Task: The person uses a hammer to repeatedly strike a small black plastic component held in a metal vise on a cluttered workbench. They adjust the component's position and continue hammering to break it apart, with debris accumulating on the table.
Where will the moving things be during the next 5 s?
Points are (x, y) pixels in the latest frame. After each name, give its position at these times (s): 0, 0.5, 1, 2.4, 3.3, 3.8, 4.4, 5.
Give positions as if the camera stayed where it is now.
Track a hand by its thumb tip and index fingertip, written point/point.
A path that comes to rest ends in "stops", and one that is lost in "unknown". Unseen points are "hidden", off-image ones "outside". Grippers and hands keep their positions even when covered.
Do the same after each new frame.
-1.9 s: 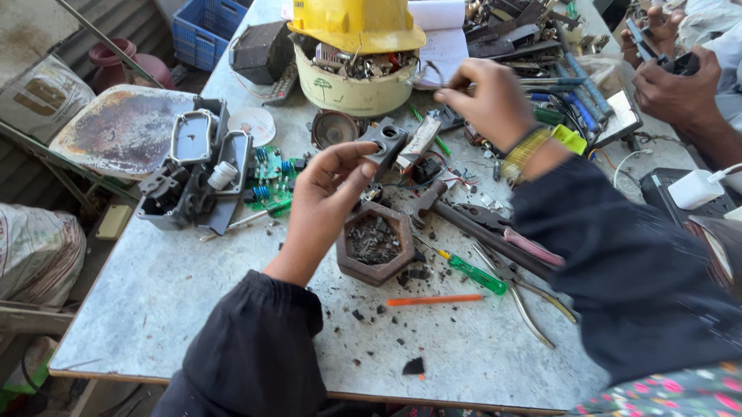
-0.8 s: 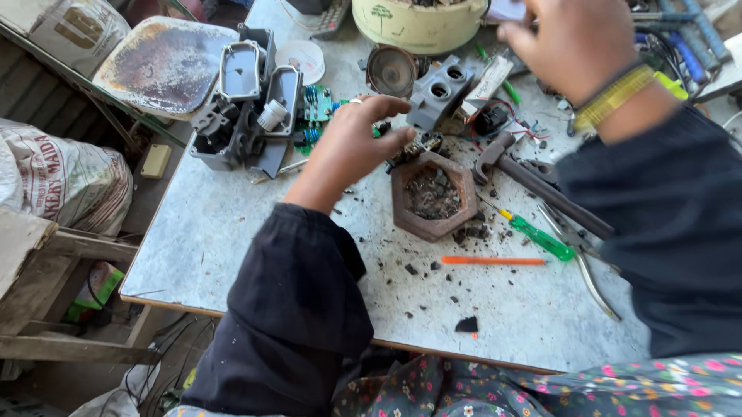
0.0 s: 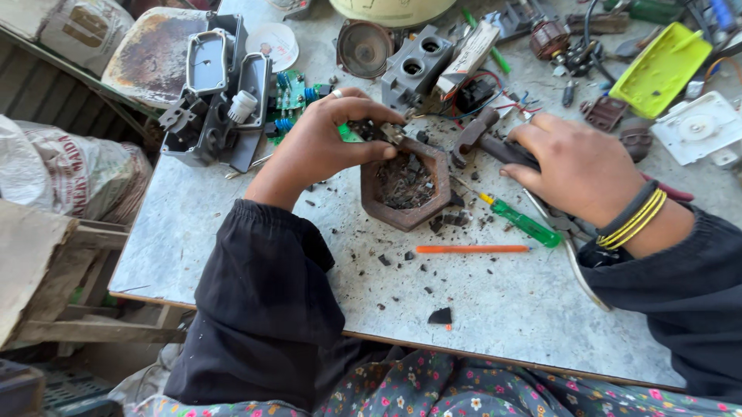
rusty claw hammer: (496, 147) (498, 145) (493, 155) (458, 171) (503, 143) (501, 141) (515, 151) (515, 151)
black plastic component: (383, 132) (405, 140) (397, 145) (403, 167) (400, 164) (421, 147) (421, 151) (396, 120)
left hand: (392, 158)/(398, 120) (409, 127)/(410, 81) (404, 123)/(418, 97) (418, 139)/(434, 116) (413, 138)/(428, 117) (402, 112)/(404, 101) (401, 119)/(398, 111) (377, 93)/(370, 88)
right hand: (506, 174)/(517, 142) (507, 170)/(521, 146) (503, 171)/(503, 139) (474, 202)/(468, 165) (504, 178)/(519, 157) (514, 164)/(509, 129) (482, 277)/(467, 243) (515, 289)/(499, 255)

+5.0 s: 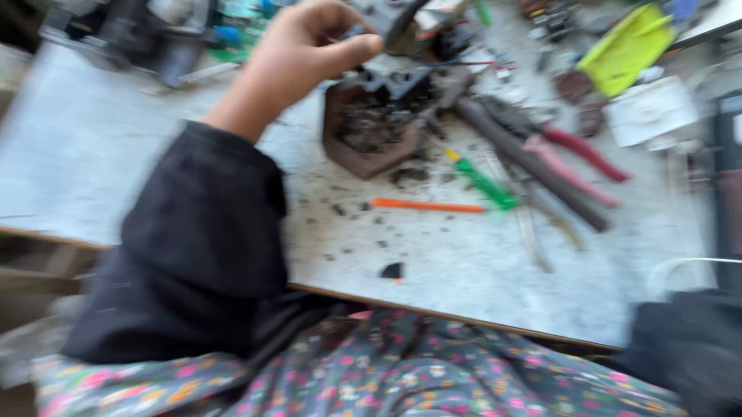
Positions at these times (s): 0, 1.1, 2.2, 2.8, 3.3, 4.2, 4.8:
rusty claw hammer: (504, 141) (504, 141) (486, 134) stops
black plastic component: (392, 81) (411, 97) (411, 110) (408, 94) (404, 86) (421, 104) (426, 121)
left hand: (378, 46)/(369, 41) (390, 71)/(377, 63) (410, 76)/(395, 62) (389, 42)/(391, 58) (405, 86)/(391, 62) (407, 114)/(412, 93) (410, 122)/(425, 107)
right hand: (481, 271)/(471, 236) (509, 212)/(510, 194) (508, 175)/(517, 154) (502, 164)/(511, 138) stops

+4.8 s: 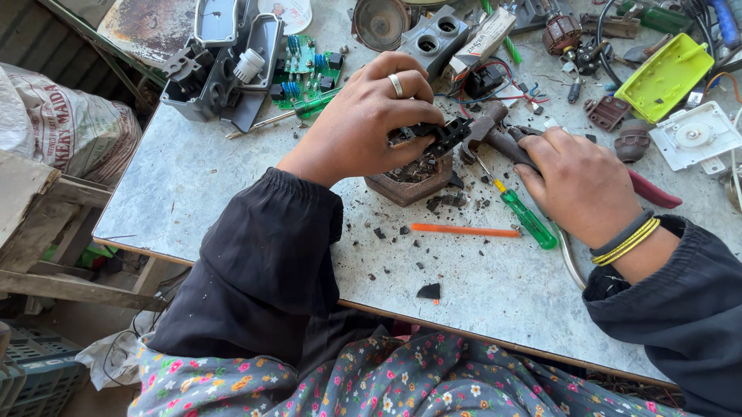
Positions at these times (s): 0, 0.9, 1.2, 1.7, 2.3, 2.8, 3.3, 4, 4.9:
rusty claw hammer: (504, 144) (505, 144) (508, 139) (512, 121) (482, 120) (555, 88) (520, 102) (495, 116) (454, 92)
black plastic component: (441, 137) (398, 81) (415, 115) (409, 129) (401, 125) (407, 131) (409, 129) (403, 128) (415, 120)
left hand: (425, 139)/(439, 124) (384, 42)/(386, 70) (412, 86)/(395, 108) (415, 102)/(412, 100) (399, 77)/(417, 99) (401, 82)/(410, 94) (412, 85)/(395, 106) (420, 87)/(416, 98) (415, 78)/(409, 97)
right hand: (517, 170)/(525, 146) (517, 171)/(525, 147) (527, 165)/(533, 142) (529, 173)/(519, 129) (510, 172)/(508, 132) (540, 154)/(551, 110) (510, 168)/(508, 129) (504, 167)/(502, 129) (468, 169)/(443, 119)

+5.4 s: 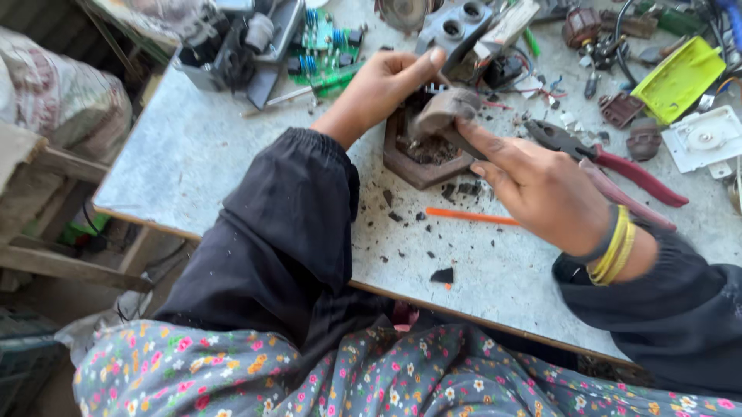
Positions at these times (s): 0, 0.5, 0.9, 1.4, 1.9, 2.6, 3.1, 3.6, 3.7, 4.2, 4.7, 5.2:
rusty claw hammer: (454, 123) (486, 119) (474, 128) (492, 108) (517, 77) (449, 130) (489, 119) (483, 118) (478, 119) (531, 107) (518, 98) (499, 111)
black plastic component: (422, 100) (435, 118) (425, 121) (405, 132) (438, 115) (419, 119) (451, 127) (442, 126) (437, 123) (441, 116) (448, 121) (430, 134)
left hand: (435, 65)/(435, 87) (411, 146)/(426, 127) (429, 126)/(418, 115) (430, 76)/(444, 71) (408, 48)/(448, 71) (429, 65)/(459, 89) (412, 135)/(418, 117) (421, 131)/(417, 121) (420, 130)/(416, 121) (422, 92)/(421, 102) (413, 97)/(412, 106) (421, 160)/(428, 138)
right hand: (482, 170)/(468, 120) (511, 166)/(504, 117) (504, 169)/(492, 122) (505, 160)/(502, 108) (508, 150)/(510, 98) (483, 181)/(467, 131) (509, 168)/(505, 108) (503, 166)/(500, 112) (500, 168)/(496, 114) (511, 161)/(515, 120) (511, 165)/(508, 122) (505, 161)/(505, 116)

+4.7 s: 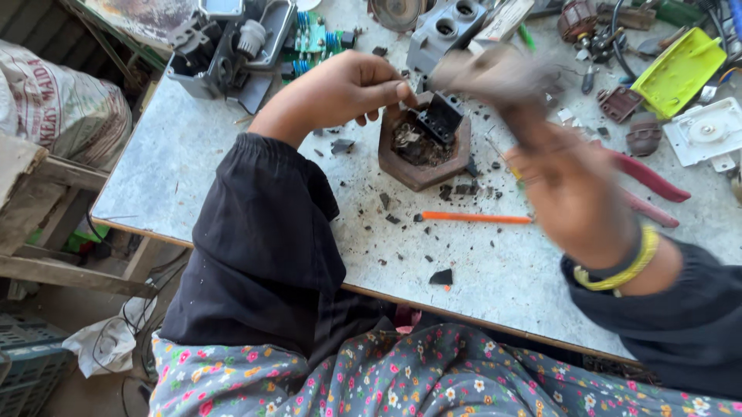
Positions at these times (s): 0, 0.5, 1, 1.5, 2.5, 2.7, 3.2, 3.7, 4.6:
rusty claw hammer: (510, 93) (493, 105) (477, 113) (472, 123) (441, 153) (475, 106) (480, 91) (499, 64) (458, 85)
black plastic component: (438, 118) (438, 129) (431, 127) (420, 122) (436, 124) stops
left hand: (407, 93)/(406, 102) (417, 157)/(423, 134) (411, 120)/(414, 104) (407, 119)/(409, 112) (405, 42)/(459, 85) (405, 42)/(450, 70) (398, 31)/(428, 37) (390, 32)/(448, 65) (388, 33)/(451, 53)
right hand: (505, 161)/(501, 117) (501, 156)/(500, 110) (501, 172)/(497, 126) (492, 178)/(487, 127) (477, 190)/(457, 144) (502, 170)/(494, 128) (495, 162)/(487, 127) (490, 139)/(490, 76) (478, 146)/(474, 89)

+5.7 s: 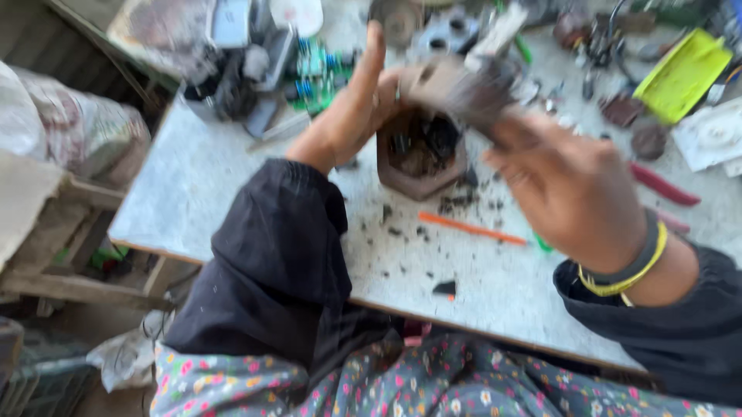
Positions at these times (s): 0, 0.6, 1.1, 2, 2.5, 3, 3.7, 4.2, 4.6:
rusty claw hammer: (473, 102) (441, 119) (464, 92) (498, 67) (503, 81) (617, 66) (479, 98) (463, 115) (538, 74)
left hand: (372, 27)/(437, 60) (389, 28)/(455, 62) (380, 21)/(449, 52) (387, 35)/(453, 55) (392, 34)/(460, 68) (399, 37)/(454, 63) (402, 131)/(409, 113) (410, 79)/(423, 78) (410, 146)/(414, 122)
right hand: (483, 163)/(479, 130) (472, 164)/(457, 109) (490, 147)/(484, 86) (517, 146)/(517, 83) (502, 161)/(500, 109) (574, 122)/(592, 34) (505, 155)/(505, 86) (485, 169)/(482, 106) (537, 158)/(552, 78)

